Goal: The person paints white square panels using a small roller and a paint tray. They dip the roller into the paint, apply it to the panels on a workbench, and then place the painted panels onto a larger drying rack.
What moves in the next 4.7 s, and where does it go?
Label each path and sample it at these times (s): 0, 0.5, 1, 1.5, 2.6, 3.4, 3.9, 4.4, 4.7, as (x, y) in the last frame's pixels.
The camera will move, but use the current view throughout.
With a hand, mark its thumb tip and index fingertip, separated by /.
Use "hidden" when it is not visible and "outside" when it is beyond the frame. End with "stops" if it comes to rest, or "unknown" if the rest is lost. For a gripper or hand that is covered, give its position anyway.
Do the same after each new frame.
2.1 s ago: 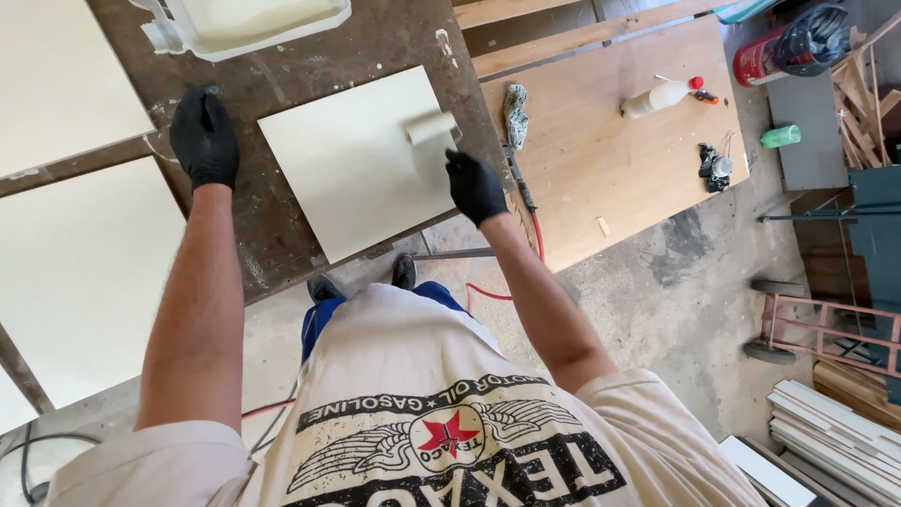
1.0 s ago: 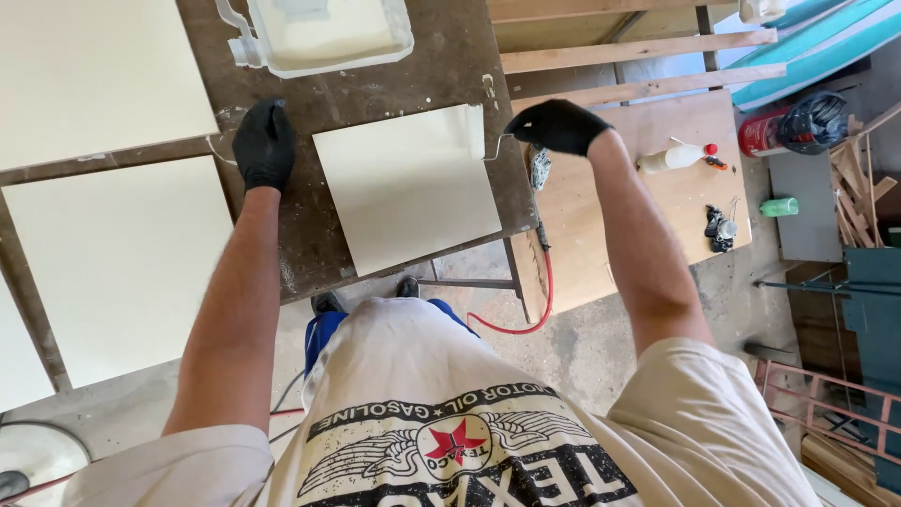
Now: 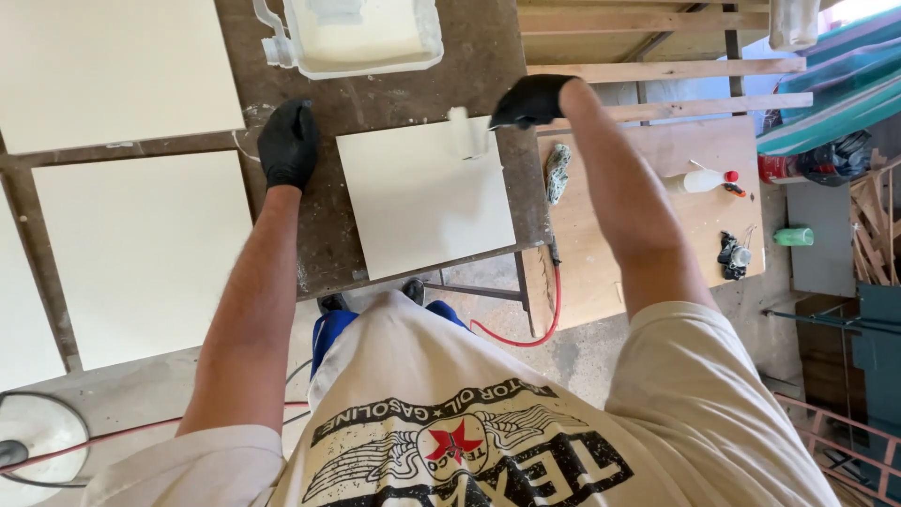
small paint roller: (462, 134) (462, 134) (440, 135) (419, 142) (348, 153) (475, 131) (427, 217) (386, 233) (364, 143)
right hand: (487, 125)/(515, 130) (487, 122)/(517, 130) (476, 128)/(488, 132) (450, 133)/(467, 136) (379, 141)/(394, 143) (506, 122)/(522, 124) (471, 263)/(454, 242) (404, 290)/(399, 262) (379, 190)/(377, 167)

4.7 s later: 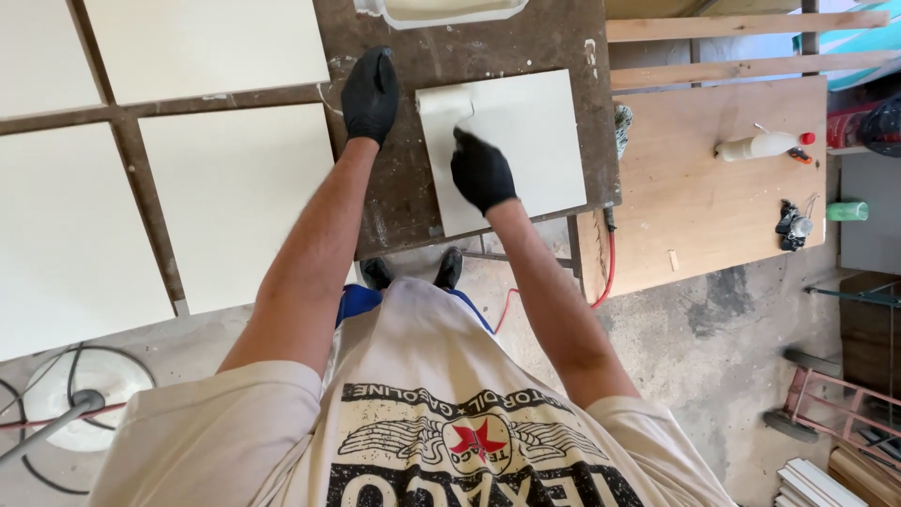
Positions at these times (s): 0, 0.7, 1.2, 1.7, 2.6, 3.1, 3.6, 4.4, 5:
small paint roller: (445, 103) (457, 142) (442, 91) (450, 116) (460, 136) (465, 96) (480, 94) (510, 148) (521, 158)
right hand: (459, 151)/(455, 129) (472, 196)/(471, 171) (458, 139)/(452, 120) (459, 165)/(458, 142) (478, 188)/(473, 163) (485, 146)/(478, 123) (493, 144)/(488, 122) (524, 198)/(521, 174) (539, 207)/(535, 184)

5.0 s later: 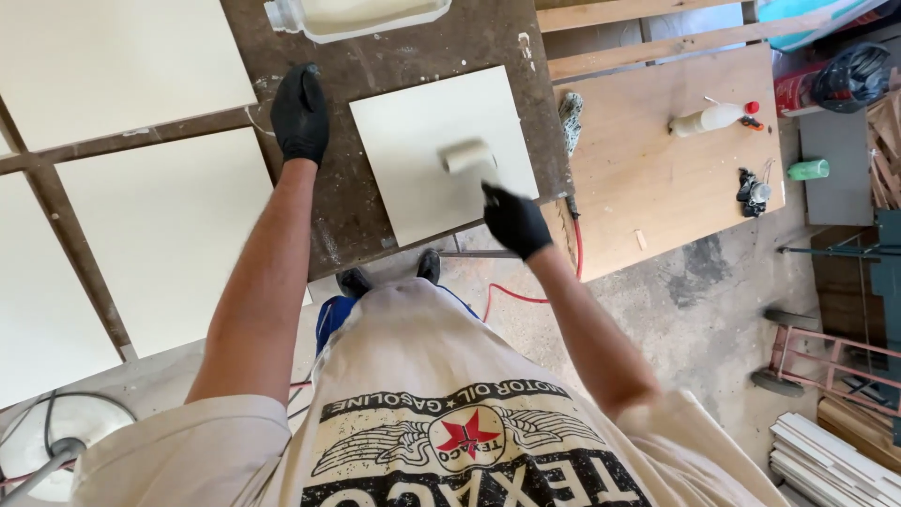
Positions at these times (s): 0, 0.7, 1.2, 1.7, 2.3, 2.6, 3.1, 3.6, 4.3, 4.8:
small paint roller: (466, 156) (496, 204) (504, 173) (507, 120) (505, 90) (523, 186) (523, 189) (540, 184) (440, 222) (433, 224)
right hand: (489, 203)/(483, 180) (512, 255)/(509, 233) (526, 220)/(519, 198) (521, 167)/(517, 144) (517, 137)/(512, 119) (536, 230)/(532, 211) (537, 237)/(533, 216) (580, 175)/(574, 170) (478, 212)/(462, 211) (469, 214)/(457, 211)

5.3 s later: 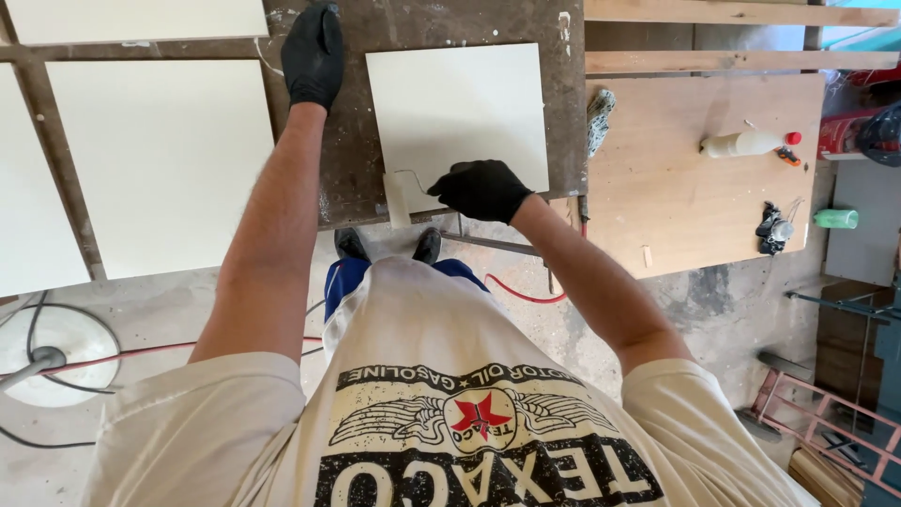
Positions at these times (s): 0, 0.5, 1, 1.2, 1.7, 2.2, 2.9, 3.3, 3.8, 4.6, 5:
small paint roller: (397, 200) (550, 177) (553, 92) (542, 60) (401, 57) (385, 65) (421, 60) (410, 67) (428, 65) (525, 49) (549, 55)
right hand: (442, 198)/(430, 190) (592, 172)/(581, 172) (604, 94)/(586, 93) (588, 52)/(577, 61) (437, 45)/(435, 53) (417, 57)/(420, 64) (451, 55)/(459, 61) (438, 59)/(443, 65) (454, 55)/(465, 71) (558, 43)/(561, 54) (579, 34)/(582, 42)

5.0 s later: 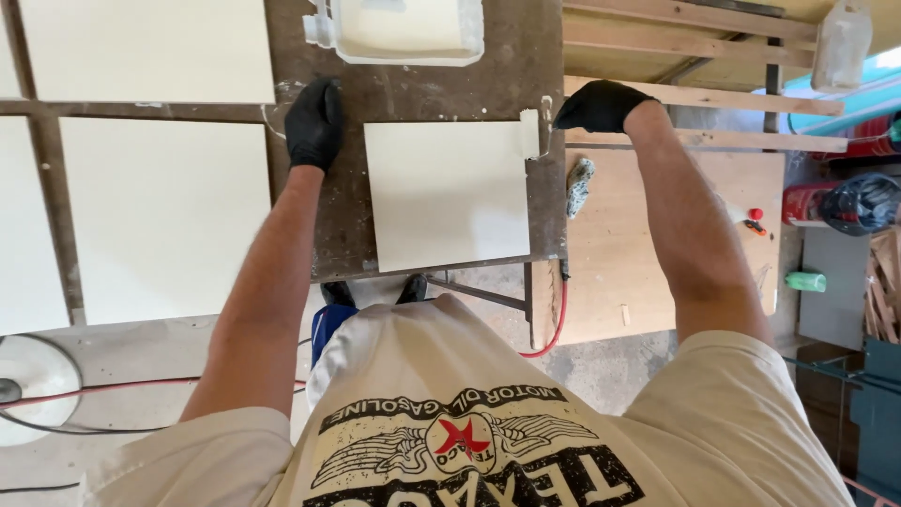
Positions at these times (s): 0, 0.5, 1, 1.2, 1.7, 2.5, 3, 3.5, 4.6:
small paint roller: (529, 134) (550, 79) (555, 143) (562, 154) (708, 252) (740, 404) (681, 324) outside outside
white square panel: (448, 194) (448, 194) (448, 194) (442, 198) (528, 224) (610, 383) (484, 462) outside outside
left hand: (328, 87)/(334, 81) (329, 88)/(333, 83) (352, 192)/(352, 192) (365, 180)/(362, 183) (369, 170)/(387, 151) (427, 275)/(456, 248) (285, 428)/(306, 398) outside outside
right hand: (555, 119)/(559, 124) (576, 124)/(566, 109) (544, 193)/(539, 177) (542, 192)/(535, 177) (638, 283)/(631, 249) (669, 413)/(667, 371) (610, 367)/(600, 332) outside outside

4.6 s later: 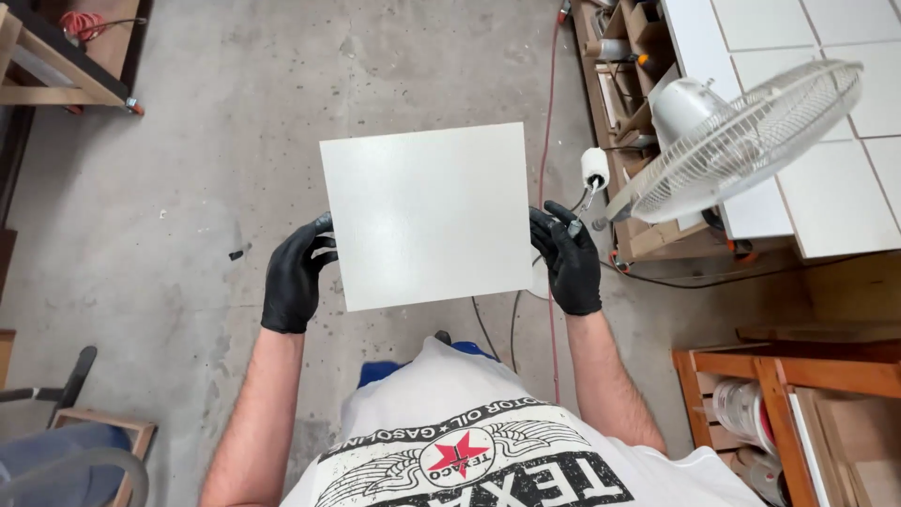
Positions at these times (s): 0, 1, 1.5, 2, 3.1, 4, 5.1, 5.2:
small paint roller: (595, 169) outside outside outside outside outside outside outside
white square panel: (429, 215) outside outside outside outside outside outside outside
left hand: (310, 237)/(328, 222) outside outside outside outside outside outside outside
right hand: (551, 225)/(546, 205) outside outside outside outside outside outside outside

